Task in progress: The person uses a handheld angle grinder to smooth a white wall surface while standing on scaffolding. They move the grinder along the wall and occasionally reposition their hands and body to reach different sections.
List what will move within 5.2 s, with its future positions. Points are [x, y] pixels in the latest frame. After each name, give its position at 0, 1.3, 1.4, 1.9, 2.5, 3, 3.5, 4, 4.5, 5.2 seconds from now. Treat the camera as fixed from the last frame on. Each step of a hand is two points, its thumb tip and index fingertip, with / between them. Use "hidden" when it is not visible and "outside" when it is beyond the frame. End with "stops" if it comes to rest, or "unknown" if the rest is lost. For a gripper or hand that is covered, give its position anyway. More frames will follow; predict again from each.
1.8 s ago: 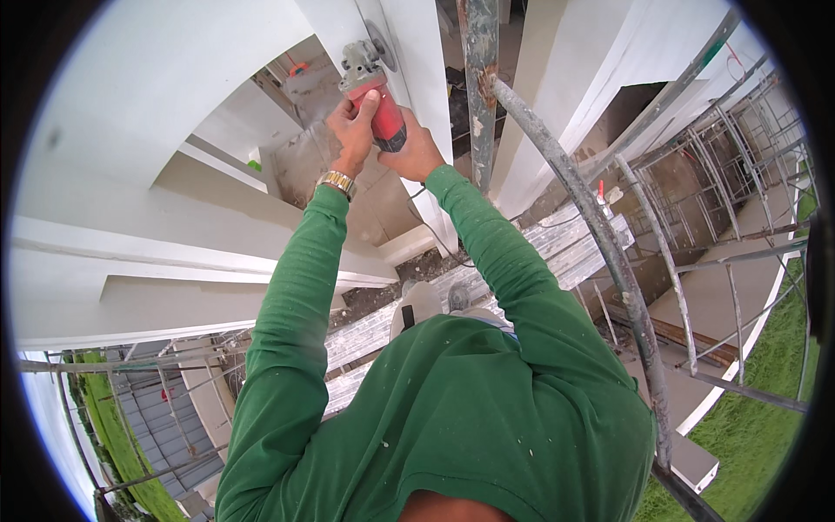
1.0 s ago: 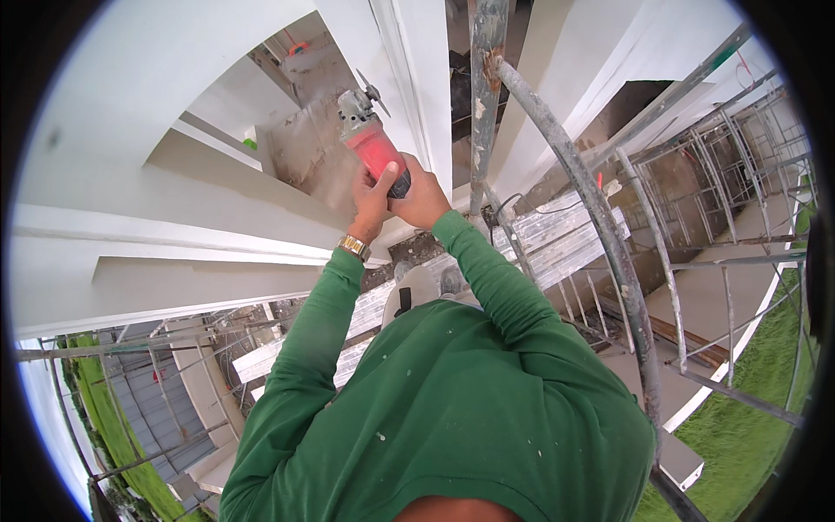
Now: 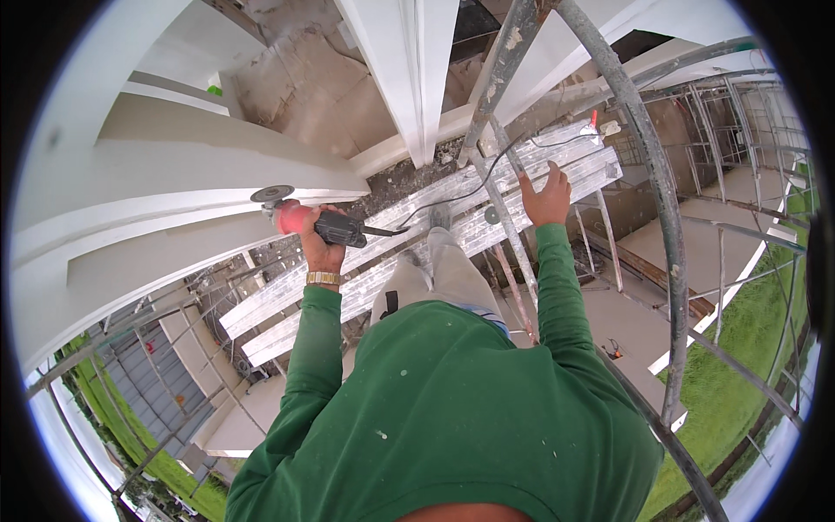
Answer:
red and black corded angle grinder: [311, 222] [361, 191] [366, 186] [381, 176] [363, 95] outside outside outside outside outside
left hand: [317, 208]/[320, 206] [372, 186]/[369, 180] [378, 182]/[378, 179] [396, 179]/[389, 167] [390, 98]/[375, 88] [361, 3]/outside outside outside outside outside
right hand: [526, 173]/[550, 162] [528, 189]/[540, 193] [530, 186]/[543, 189] [533, 181]/[545, 181] [398, 150]/[413, 112] [356, 49]/[383, 1] [345, 24]/outside [347, 21]/outside [346, 25]/outside [353, 30]/outside

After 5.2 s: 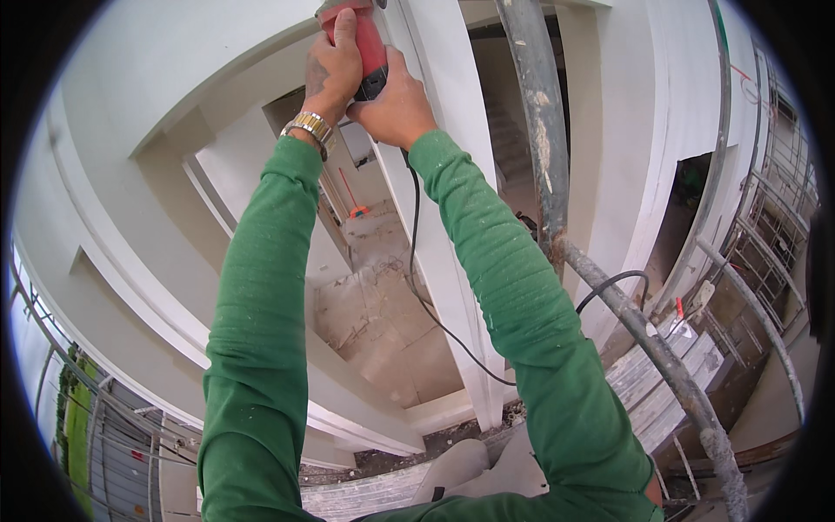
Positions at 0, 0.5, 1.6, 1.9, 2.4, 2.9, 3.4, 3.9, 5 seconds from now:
red and black corded angle grinder: [361, 39] [365, 48] [373, 62] [376, 68] [381, 79] [382, 83] [387, 98] [389, 103] [397, 127]
left hand: [348, 10]/[350, 34] [353, 19]/[353, 40] [362, 33]/[357, 51] [364, 42]/[358, 56] [366, 51]/[363, 71] [369, 55]/[368, 73] [376, 70]/[371, 88] [381, 75]/[378, 96] [391, 100]/[381, 118]
right hand: [352, 109]/[384, 55] [358, 119]/[390, 64] [366, 136]/[397, 81] [369, 144]/[402, 86] [374, 154]/[404, 96] [376, 157]/[404, 100] [382, 171]/[409, 112] [384, 178]/[411, 118] [394, 203]/[418, 141]

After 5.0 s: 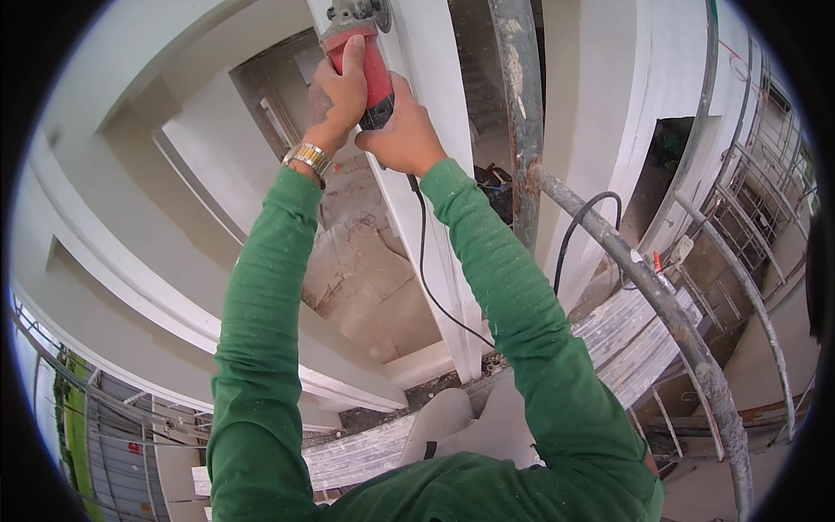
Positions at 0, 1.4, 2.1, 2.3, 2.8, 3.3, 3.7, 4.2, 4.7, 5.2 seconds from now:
red and black corded angle grinder: [365, 64] [366, 69] [369, 83] [369, 82] [376, 103] [372, 94] [381, 115] [376, 114] [384, 128] [384, 128]
left hand: [359, 37]/[349, 58] [359, 43]/[348, 64] [363, 56]/[354, 71] [363, 55]/[354, 72] [372, 77]/[364, 90] [369, 70]/[358, 85] [375, 92]/[363, 107] [374, 89]/[361, 104] [382, 107]/[372, 116] [379, 107]/[371, 119]
right hand: [363, 138]/[387, 79] [364, 142]/[386, 85] [367, 153]/[388, 97] [368, 153]/[390, 96] [375, 171]/[396, 114] [372, 164]/[394, 106] [381, 183]/[399, 126] [375, 181]/[397, 124] [386, 196]/[403, 141] [385, 195]/[403, 143]

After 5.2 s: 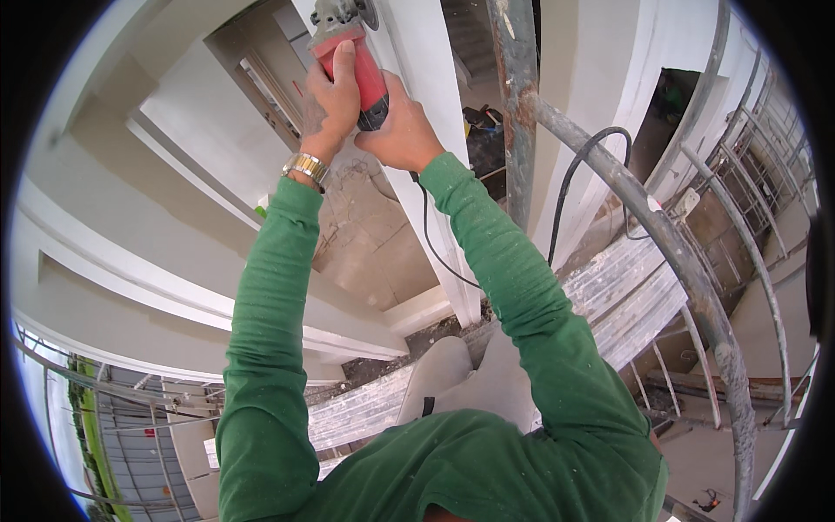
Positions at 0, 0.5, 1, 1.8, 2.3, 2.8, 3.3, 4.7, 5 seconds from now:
red and black corded angle grinder: [355, 65] [357, 74] [361, 84] [368, 97] [369, 99] [375, 112] [377, 116] [386, 136] [389, 143]
left hand: [346, 43]/[341, 58] [351, 51]/[345, 66] [357, 62]/[349, 69] [364, 78]/[359, 84] [365, 82]/[358, 88] [369, 95]/[365, 102] [372, 98]/[367, 103] [381, 123]/[375, 122] [387, 129]/[379, 134]
right hand: [361, 137]/[379, 79] [364, 144]/[381, 87] [370, 154]/[387, 96] [376, 164]/[395, 105] [378, 167]/[396, 109] [383, 179]/[401, 120] [384, 182]/[402, 126] [395, 198]/[410, 146] [400, 205]/[414, 152]

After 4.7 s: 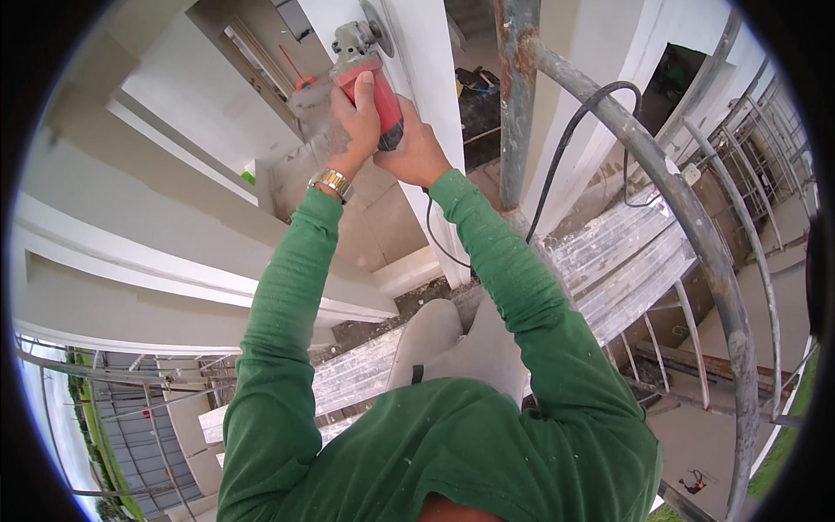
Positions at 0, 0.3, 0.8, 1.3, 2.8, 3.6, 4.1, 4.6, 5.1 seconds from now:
red and black corded angle grinder: [369, 89] [372, 95] [376, 100] [373, 105] [385, 126] [387, 133] [391, 141] [393, 146] [398, 157]
left hand: [363, 74]/[358, 75] [370, 80]/[361, 87] [374, 86]/[366, 92] [368, 91]/[367, 89] [382, 112]/[377, 104] [383, 122]/[380, 117] [385, 128]/[386, 122] [390, 135]/[388, 131] [395, 143]/[393, 137]
right hand: [379, 153]/[395, 99] [383, 161]/[399, 105] [385, 165]/[401, 112] [384, 169]/[398, 116] [396, 187]/[407, 137] [398, 195]/[409, 146] [403, 199]/[414, 150] [404, 205]/[415, 156] [408, 212]/[419, 165]

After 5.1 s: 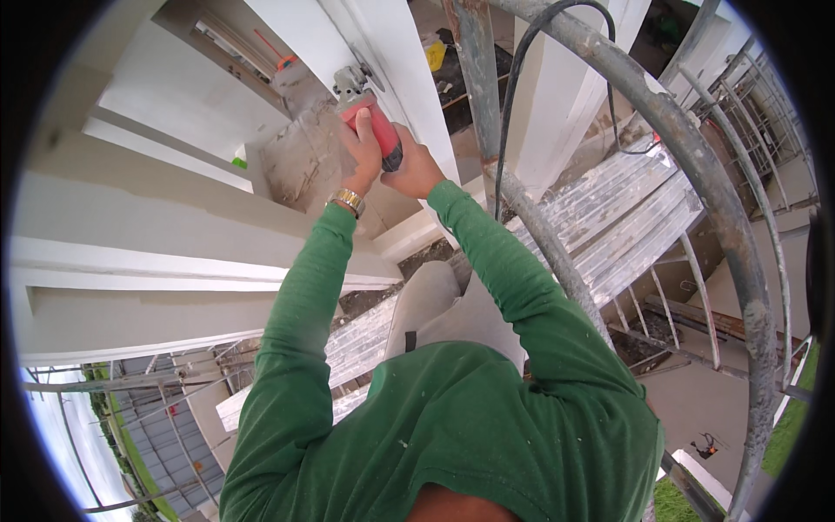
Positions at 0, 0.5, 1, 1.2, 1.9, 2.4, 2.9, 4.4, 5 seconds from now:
red and black corded angle grinder: [368, 120] [375, 128] [391, 157] [376, 185] [335, 265] [332, 285] [325, 307] [369, 329] [376, 324]
left hand: [362, 107]/[361, 101] [368, 117]/[368, 113] [381, 150]/[384, 148] [393, 193]/[392, 189] [339, 252]/[344, 251] [333, 278]/[340, 276] [320, 303]/[331, 295] [362, 326]/[374, 318] [368, 322]/[381, 316]
right hand: [386, 175]/[392, 125] [392, 181]/[397, 134] [406, 209]/[410, 167] [395, 231]/[400, 192] [381, 292]/[352, 253] [567, 232]/[581, 212] [542, 262]/[555, 231] [545, 251]/[556, 226] [538, 252]/[557, 215]

